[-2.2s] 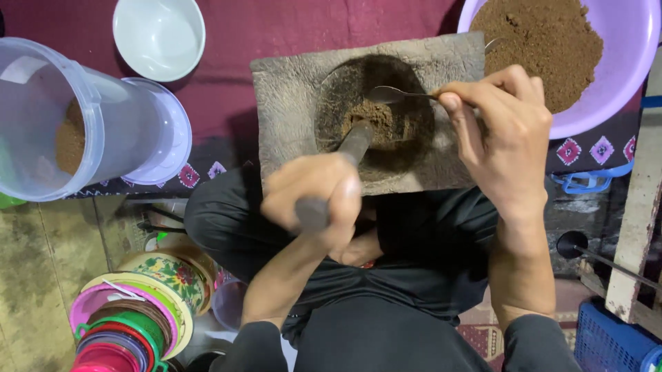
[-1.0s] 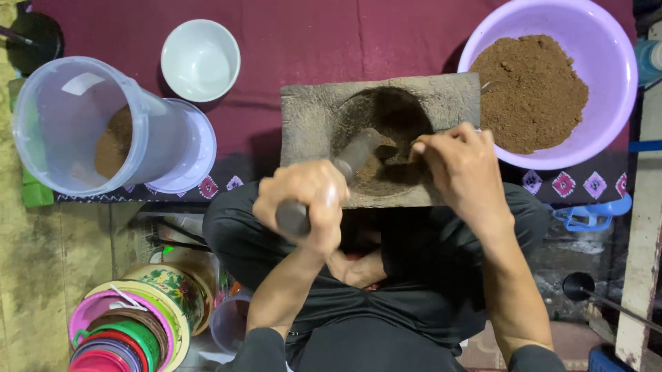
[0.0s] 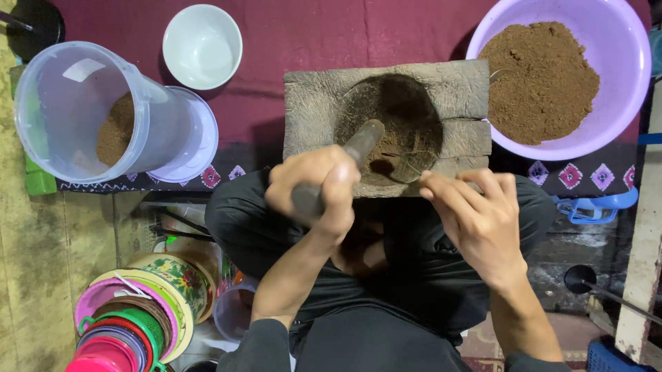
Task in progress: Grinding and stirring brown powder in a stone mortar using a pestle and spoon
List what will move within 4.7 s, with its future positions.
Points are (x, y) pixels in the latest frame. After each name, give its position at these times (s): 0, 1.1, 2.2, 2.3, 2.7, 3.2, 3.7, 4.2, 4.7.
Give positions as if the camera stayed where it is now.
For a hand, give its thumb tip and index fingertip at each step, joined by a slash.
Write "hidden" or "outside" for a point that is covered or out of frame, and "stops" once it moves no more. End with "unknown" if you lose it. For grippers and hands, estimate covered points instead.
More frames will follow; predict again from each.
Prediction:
dark cylindrical pestle: (344, 158) (352, 176) (346, 184) (352, 177) (348, 183) (353, 158) (348, 181) (347, 184) (359, 155)
dark metal spoon: (411, 180) (411, 117) (432, 121) (432, 110) (407, 136) (404, 186) (418, 123) (407, 142) (436, 137)
left hand: (353, 158)/(344, 192) (366, 175)/(351, 209) (348, 196)/(343, 225) (362, 182)/(353, 211) (358, 197)/(346, 227) (365, 148)/(346, 183) (339, 200)/(333, 227) (334, 196)/(331, 219) (360, 150)/(352, 184)
right hand: (432, 186)/(421, 182) (422, 114)/(422, 115) (451, 119)/(452, 117) (461, 110)/(459, 109) (422, 137)/(423, 141) (425, 199)/(416, 199) (437, 121)/(437, 124) (415, 141)/(416, 140) (454, 156)/(447, 156)

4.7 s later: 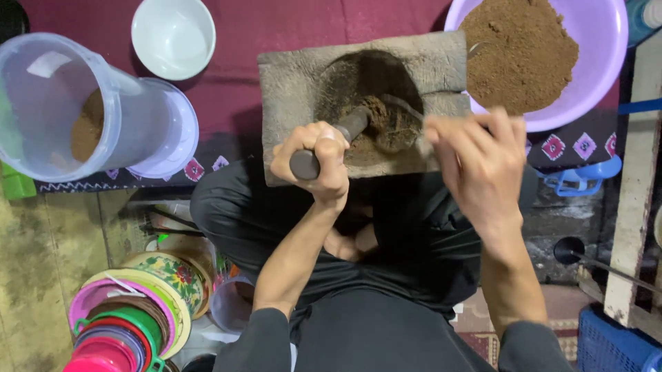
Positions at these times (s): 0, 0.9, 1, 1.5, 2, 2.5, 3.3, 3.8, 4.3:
dark cylindrical pestle: (336, 135) (311, 170) (330, 156) (300, 154) (330, 148) (334, 138) (338, 157) (316, 152) (331, 136)
dark metal spoon: (414, 114) (404, 115) (420, 110) (393, 120) (399, 87) (394, 165) (408, 94) (390, 160) (386, 149)
left hand: (337, 131)/(331, 165) (295, 186)/(301, 205) (318, 160)/(331, 179) (274, 169)/(275, 195) (322, 151)/(323, 174) (331, 122)/(329, 159) (339, 158)/(335, 188) (302, 162)/(305, 195) (321, 127)/(315, 163)
right hand: (432, 132)/(426, 132) (421, 122)/(420, 114) (443, 118)/(444, 115) (403, 113)/(404, 111) (409, 94)/(408, 93) (416, 181)/(406, 177) (428, 90)/(429, 92) (405, 169)/(397, 163) (400, 148)/(399, 153)

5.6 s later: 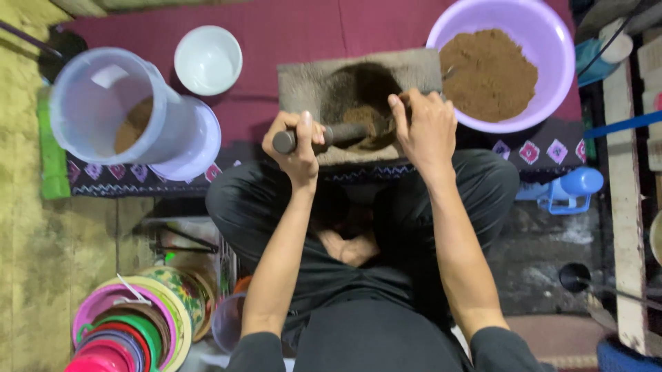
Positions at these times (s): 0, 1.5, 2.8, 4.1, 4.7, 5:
dark cylindrical pestle: (328, 135) (326, 137) (323, 126) (317, 120) (312, 117) (312, 114)
dark metal spoon: (391, 122) (388, 134) (388, 99) (394, 90) (387, 99) (386, 92)
left hand: (309, 109)/(312, 138) (301, 112)/(310, 137) (295, 101)/(302, 126) (299, 102)/(300, 119) (285, 101)/(281, 95) (282, 100)/(270, 92)
right hand: (389, 98)/(402, 106) (393, 103)/(402, 118) (393, 96)/(391, 98) (400, 78)/(401, 74) (400, 82)/(402, 69) (399, 75)/(403, 63)

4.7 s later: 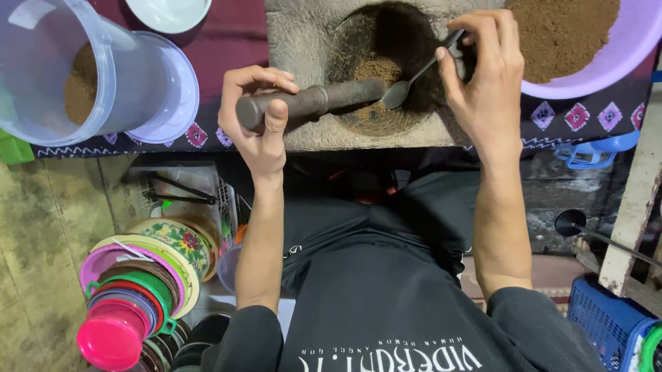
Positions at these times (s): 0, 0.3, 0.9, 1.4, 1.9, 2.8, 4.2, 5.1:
dark cylindrical pestle: (316, 100) (315, 95) (299, 88) (299, 88) hidden hidden (315, 56) (323, 72)
dark metal spoon: (422, 70) (423, 62) (400, 14) hidden hidden hidden (438, 8) (415, 56)
red plastic stool: (372, 188) (372, 188) (372, 188) (372, 188) (372, 188) (363, 200) hidden hidden
left hand: (278, 105)/(271, 79) (272, 102)/(254, 74) (261, 136)/(200, 97) (356, 187)/(336, 169) (352, 216)/(327, 204) (352, 184)/(319, 173) (266, 49)/(281, 80) (280, 70)/(282, 114)
right hand: (444, 46)/(452, 27) (445, 36)/(455, 17) (430, 22)/(435, 14) (382, 172)/(386, 165) (389, 220)/(399, 195) (391, 189)/(406, 166) outside (411, 58)/(411, 63)

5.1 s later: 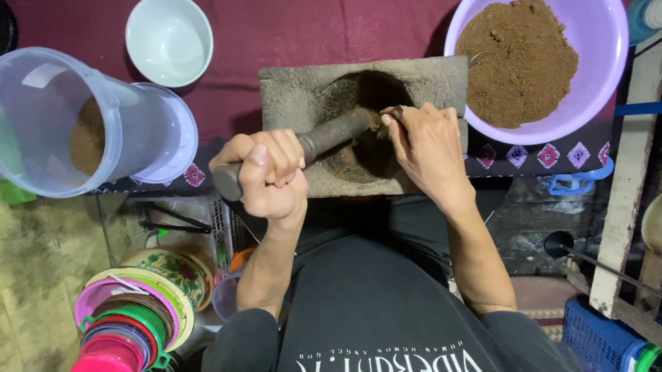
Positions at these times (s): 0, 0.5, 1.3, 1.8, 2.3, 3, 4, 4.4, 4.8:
dark cylindrical pestle: (303, 148) (273, 158) (280, 160) (278, 156) (279, 157) (277, 156) (273, 142) (274, 146) (273, 149)
dark metal spoon: (391, 117) (374, 146) (372, 140) (388, 141) (370, 144) (362, 144) (364, 139) (375, 132) (357, 168)
left hand: (264, 148)/(267, 182) (189, 180)/(213, 203) (186, 178)/(212, 195) (181, 178)/(209, 195) (178, 179)/(209, 196) (177, 179)/(209, 196) (180, 184)/(206, 199) (174, 186)/(203, 198) (171, 186)/(202, 197)
right hand: (387, 119)/(388, 123) (383, 149)/(376, 143) (389, 142)/(379, 146) (399, 146)/(393, 143) (382, 140)/(379, 145) (382, 145)/(370, 144) (390, 139)/(379, 136) (386, 139)/(371, 137) (371, 168)/(364, 164)

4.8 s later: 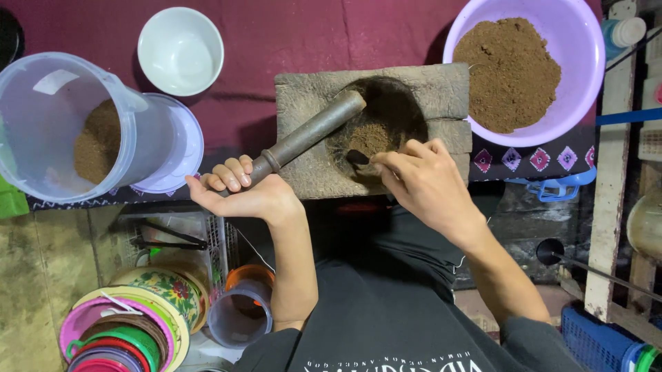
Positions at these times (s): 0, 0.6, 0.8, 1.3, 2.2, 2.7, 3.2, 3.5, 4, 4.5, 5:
dark cylindrical pestle: (286, 150) (290, 150) (290, 152) (288, 146) (288, 146) (291, 149) (292, 145) (291, 146) (293, 146) (295, 137) (294, 143)
dark metal spoon: (372, 163) (374, 177) (385, 151) (378, 138) (357, 172) (374, 159) (397, 147) (390, 166) (392, 150) (394, 145) (427, 140)
left hand: (192, 180)/(222, 192) (191, 182)/(222, 192) (191, 183)/(224, 193) (191, 180)/(224, 192) (182, 192)/(222, 193) (184, 191)/(224, 193) (186, 188)/(226, 191) (186, 187)/(227, 189) (186, 187)/(227, 188) (187, 184)/(227, 185) (182, 189)/(229, 184)
right hand: (386, 163)/(379, 159) (387, 171)/(387, 170) (389, 154)/(389, 153) (381, 146)/(380, 145) (375, 180)/(371, 176) (382, 172)/(378, 168) (411, 148)/(404, 147) (404, 164)/(400, 164) (402, 152)/(396, 154) (403, 153)/(399, 156) (434, 129)/(439, 135)

